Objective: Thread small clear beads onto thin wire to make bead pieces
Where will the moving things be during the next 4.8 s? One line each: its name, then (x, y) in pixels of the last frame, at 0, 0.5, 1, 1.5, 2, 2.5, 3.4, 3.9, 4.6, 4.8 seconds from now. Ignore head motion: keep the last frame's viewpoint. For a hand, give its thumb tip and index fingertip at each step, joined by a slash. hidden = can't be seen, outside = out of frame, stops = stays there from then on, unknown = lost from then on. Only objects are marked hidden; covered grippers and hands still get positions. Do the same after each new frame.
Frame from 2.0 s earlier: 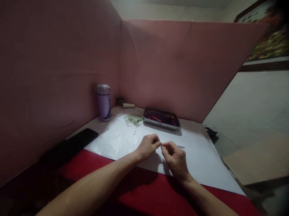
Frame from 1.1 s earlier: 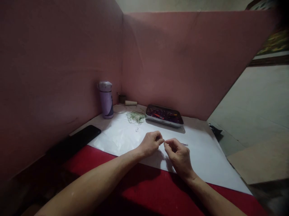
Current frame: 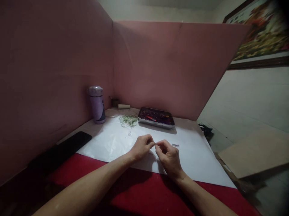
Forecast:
thin wire with clear bead cluster: (155, 144) (155, 144) (154, 143) (154, 143) (148, 145) (150, 146) (152, 145) (153, 145) (156, 144) (157, 142)
left hand: (154, 143)/(152, 146) (154, 143)/(151, 146) (153, 142)/(151, 144) (155, 140)/(152, 143) (153, 134)/(150, 136) (144, 123)/(145, 129) (141, 120)/(158, 129) (142, 128)/(144, 122) (141, 132)/(142, 127) (141, 133)/(142, 128)
right hand: (157, 147)/(157, 148) (157, 146)/(156, 148) (157, 147)/(156, 148) (156, 144)/(156, 149) (165, 137)/(163, 139) (176, 131)/(175, 132) (157, 141)/(155, 142) (176, 131)/(172, 128) (169, 130)/(168, 134) (171, 129)/(167, 133)

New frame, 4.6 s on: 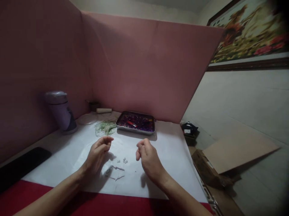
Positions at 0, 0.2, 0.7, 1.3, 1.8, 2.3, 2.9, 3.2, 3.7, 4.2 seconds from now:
left hand: (110, 147)/(112, 140) (111, 147)/(113, 141) (109, 147)/(112, 141) (111, 147)/(114, 141) (110, 145)/(113, 141) (110, 144)/(112, 141) (110, 144)/(113, 141) (118, 150)/(121, 148) (129, 162)/(131, 164) (132, 162)/(134, 167)
right hand: (140, 144)/(138, 149) (141, 143)/(137, 148) (148, 137)/(145, 142) (135, 162)/(134, 159) (139, 164)/(138, 165) (140, 165)/(139, 166) (141, 162)/(138, 152) (137, 166)/(138, 147) (157, 155)/(143, 144) (147, 163)/(136, 146)

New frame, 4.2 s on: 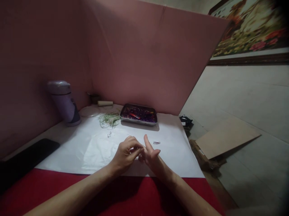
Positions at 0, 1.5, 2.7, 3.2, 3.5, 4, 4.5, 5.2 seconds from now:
thin wire with clear bead cluster: hidden (139, 148) (138, 151) (138, 155) (138, 155) (138, 156) (139, 160) (145, 160)
small clear bead: hidden (127, 148) (138, 146) (139, 146) (139, 146) (139, 147) hidden hidden
left hand: (143, 148)/(145, 152) (126, 146)/(127, 148) (138, 147)/(138, 147) (138, 148)/(139, 149) (139, 147)/(139, 150) (138, 147)/(138, 151) (135, 139)/(135, 143) (120, 121)/(132, 125)
right hand: (158, 147)/(143, 135) (147, 146)/(146, 150) (143, 154)/(144, 160) (143, 154)/(144, 160) (143, 153)/(144, 159) (143, 154)/(143, 160) (151, 143)/(152, 148) (161, 139)/(162, 144)

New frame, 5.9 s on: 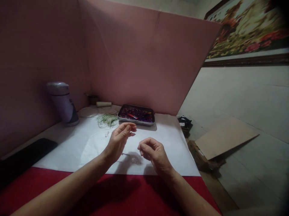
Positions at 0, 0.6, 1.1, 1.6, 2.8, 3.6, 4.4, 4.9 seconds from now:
thin wire with clear bead cluster: (134, 160) (139, 156) (144, 157) (137, 147) stops
left hand: (130, 126)/(134, 126) (140, 154)/(141, 154) (145, 154)/(146, 156) (138, 144)/(139, 143) (137, 144)/(137, 145) (137, 144)/(137, 142) stops
right hand: (143, 143)/(141, 148) (151, 137)/(149, 139) (155, 134)/(154, 136) (158, 133)/(158, 134) (144, 149)/(144, 154) (144, 150)/(144, 155) stops

